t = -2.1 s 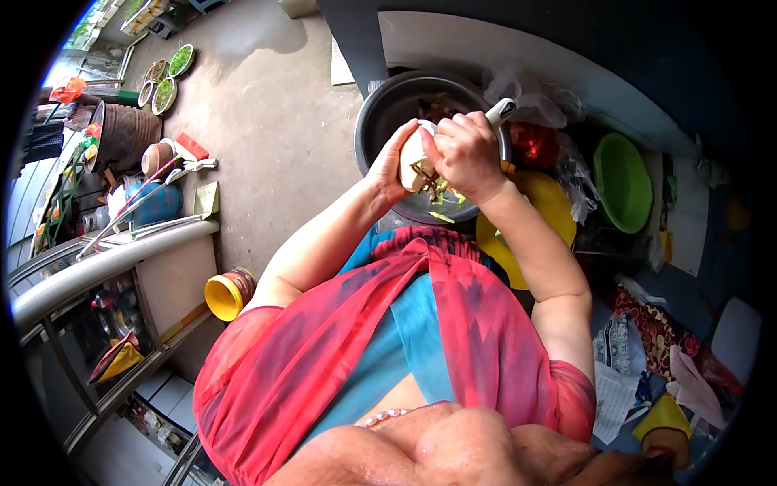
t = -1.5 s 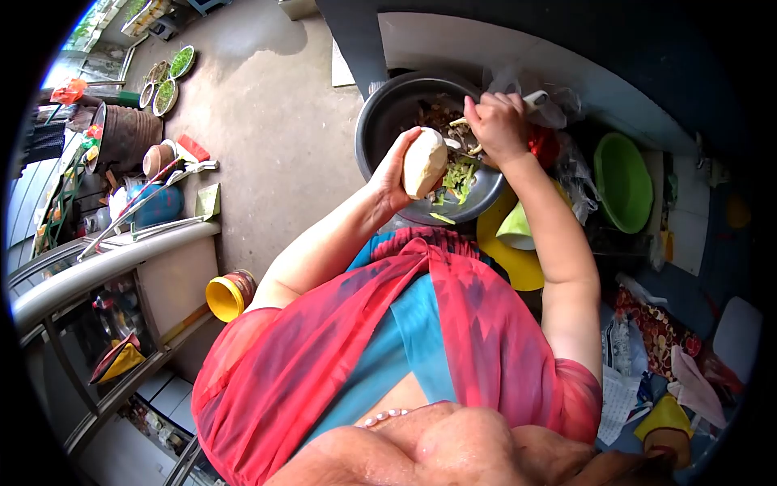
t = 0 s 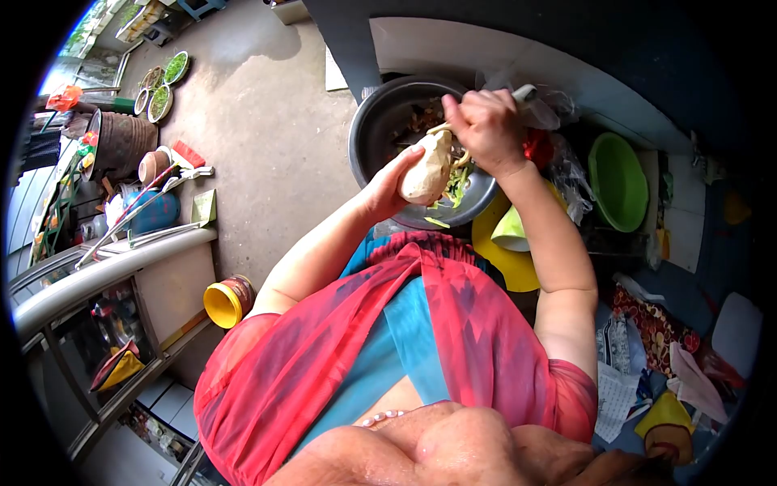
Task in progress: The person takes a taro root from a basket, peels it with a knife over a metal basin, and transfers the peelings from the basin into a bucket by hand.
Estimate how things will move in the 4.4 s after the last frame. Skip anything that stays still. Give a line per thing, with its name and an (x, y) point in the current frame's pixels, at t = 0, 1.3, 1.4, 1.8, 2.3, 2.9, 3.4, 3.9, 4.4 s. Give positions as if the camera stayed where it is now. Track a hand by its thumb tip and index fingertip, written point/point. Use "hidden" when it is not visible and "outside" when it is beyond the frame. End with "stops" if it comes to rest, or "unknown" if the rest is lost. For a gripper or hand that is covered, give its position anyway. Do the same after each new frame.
peeled white taro root: (427, 168) (412, 165) (410, 160) (413, 171) (411, 174) (408, 162) (416, 173) stops
white-handled vegetable peeler: (480, 124) (472, 120) (464, 131) (475, 119) (478, 123) (472, 131) (491, 124) (477, 128) (466, 137)
left hand: (416, 144)/(439, 151) (401, 136)/(438, 149) (394, 131)/(431, 142) (401, 139)/(434, 149) (402, 143)/(431, 153) (396, 135)/(421, 138) (407, 142)/(436, 149) (402, 142)/(433, 150) (398, 137)/(430, 147)
right hand: (446, 104)/(466, 124) (454, 89)/(472, 112) (444, 99)/(464, 121) (447, 98)/(470, 114) (447, 102)/(466, 120) (453, 104)/(470, 124) (460, 103)/(478, 120) (453, 105)/(469, 125) (439, 114)/(457, 137)

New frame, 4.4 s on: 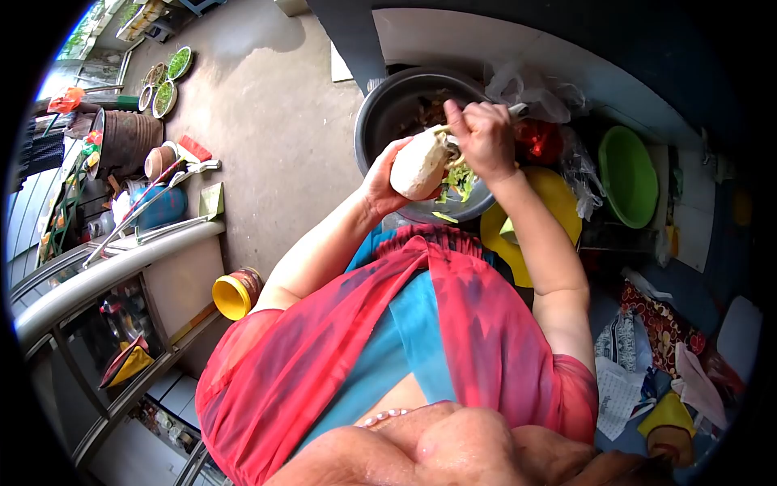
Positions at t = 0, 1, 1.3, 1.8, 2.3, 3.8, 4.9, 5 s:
peeled white taro root: (420, 164) (420, 181) (415, 158) (430, 161) (425, 156) (423, 164) (428, 184) (427, 184)
white-handled vegetable peeler: (474, 134) (488, 121) (477, 132) (507, 112) (496, 121) (500, 125) (474, 179) (471, 181)
left hand: (404, 133)/(437, 142) (411, 165)/(436, 154) (403, 134)/(434, 145) (436, 185)/(432, 138) (430, 178)/(423, 133) (431, 183)/(422, 138) (433, 201)/(438, 167) (432, 195)/(438, 169)
right hand: (445, 109)/(464, 133) (456, 109)/(471, 125) (464, 100)/(482, 128) (463, 105)/(482, 118) (466, 105)/(479, 124) (459, 114)/(475, 127) (442, 164)/(445, 166) (451, 180)/(452, 172)

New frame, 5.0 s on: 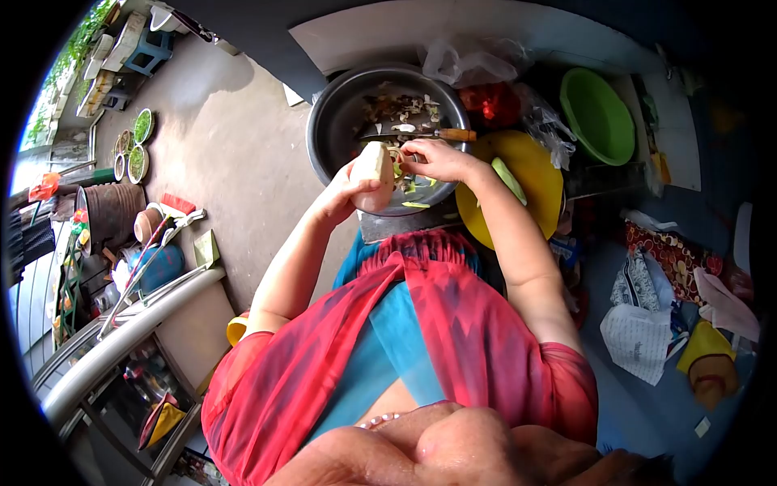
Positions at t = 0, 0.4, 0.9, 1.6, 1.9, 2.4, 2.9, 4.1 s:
peeled white taro root: (371, 175) (407, 184) (484, 187) (522, 139) (518, 126) (533, 69) stops
white-handled vegetable peeler: (410, 159) (492, 132) (524, 166) stops
wooden-handled kitchen knife: (415, 134) (415, 134) (415, 134) (415, 134) (415, 134) (405, 131) (412, 137) (532, 169)
pale green peeled gourd: (507, 182) (507, 182) (507, 182) (507, 184) (502, 184) (500, 189) (495, 192) (510, 194)
left hand: (379, 185)/(384, 158) (415, 186)/(416, 170) (497, 180)/(485, 175) (522, 190)/(480, 175) (513, 191)/(478, 178) (510, 194)/(486, 175) (453, 145)/(448, 122) (511, 206)/(503, 175)
right hand: (401, 165)/(402, 157) (484, 135)/(489, 139) (514, 158)/(521, 151) (512, 137)/(524, 122) (512, 133)/(521, 114) (436, 135)/(425, 125) (461, 144)/(450, 126) (554, 198)/(553, 197)

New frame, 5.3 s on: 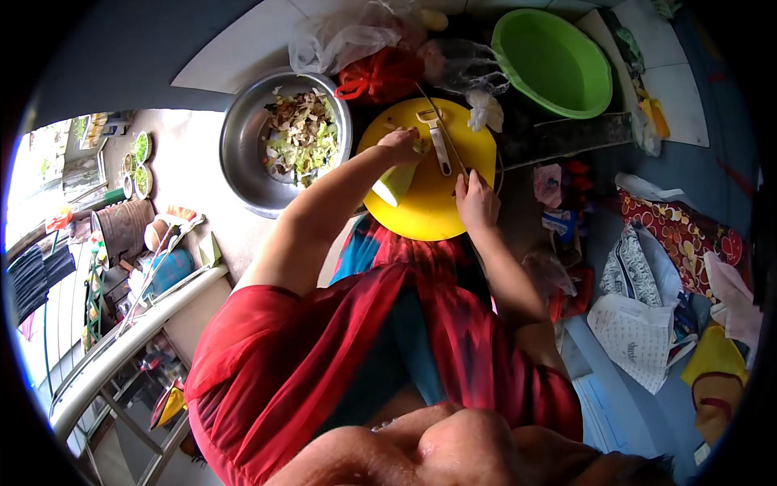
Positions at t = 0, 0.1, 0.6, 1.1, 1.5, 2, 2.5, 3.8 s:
wooden-handled kitchen knife: (446, 136) (461, 137) (452, 141) (415, 150) stops
large metal basin: (287, 142) (287, 142) (287, 142) (287, 142) (293, 143) (286, 160) (253, 244) (269, 212)
small green gourd tip: (420, 146) (409, 146) (349, 149) (292, 157) hidden hidden hidden hidden
pile of vegetable peelings: (300, 135) (300, 135) (300, 135) (300, 135) (300, 135) (288, 159) (247, 238) (262, 203)
left hand: (423, 157)/(415, 137) (430, 152)/(422, 134) (417, 138)/(411, 132) (299, 159)/(292, 146) (251, 194)/(252, 201) (254, 220)/(258, 220) (257, 303)/(258, 302) (255, 274)/(258, 272)
right hand: (461, 175)/(468, 175) (463, 175)/(474, 157) (451, 185)/(461, 157) (443, 111)/(445, 102) (388, 122)/(385, 116) (293, 151)/(286, 146) (349, 216)/(344, 211) (302, 85)/(300, 64)

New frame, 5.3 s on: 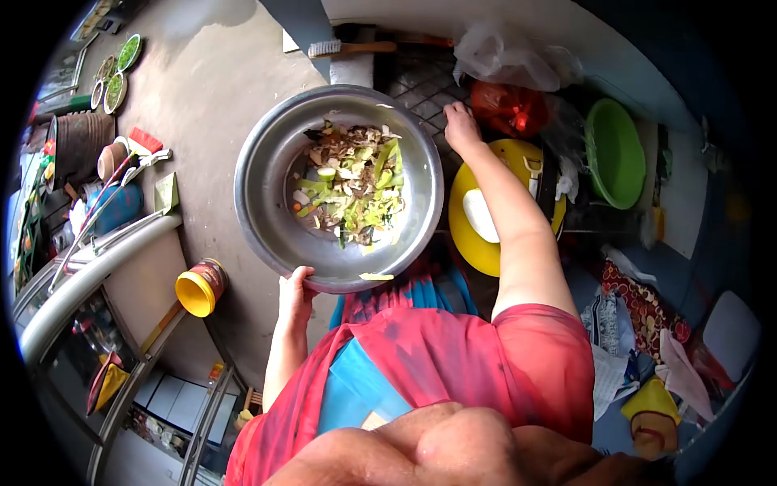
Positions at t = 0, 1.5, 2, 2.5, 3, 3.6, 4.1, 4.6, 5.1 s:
large metal basin: (339, 188) (342, 187) (342, 188) (343, 190) (320, 210) (308, 201) (284, 210) (224, 243) (218, 256)
pile of vegetable peelings: (352, 182) (362, 184) (361, 184) (358, 188) (329, 202) (315, 194) (305, 199) (243, 225) (244, 233)
left hand: (310, 267)/(309, 262) (306, 264)/(307, 263) (309, 266)/(308, 265) (312, 267)/(312, 267) (317, 280)/(323, 277) (319, 267)/(325, 264) (311, 265)/(312, 262) (247, 284)/(252, 290) (234, 285)/(241, 292)
right hand: (450, 116)/(445, 108) (523, 176)/(523, 173) (514, 165)/(514, 160) (524, 187)/(521, 183) (381, 269)/(379, 264) (350, 199)/(340, 208) (291, 246)/(279, 241) (219, 245)/(215, 243) (225, 250)/(226, 236)

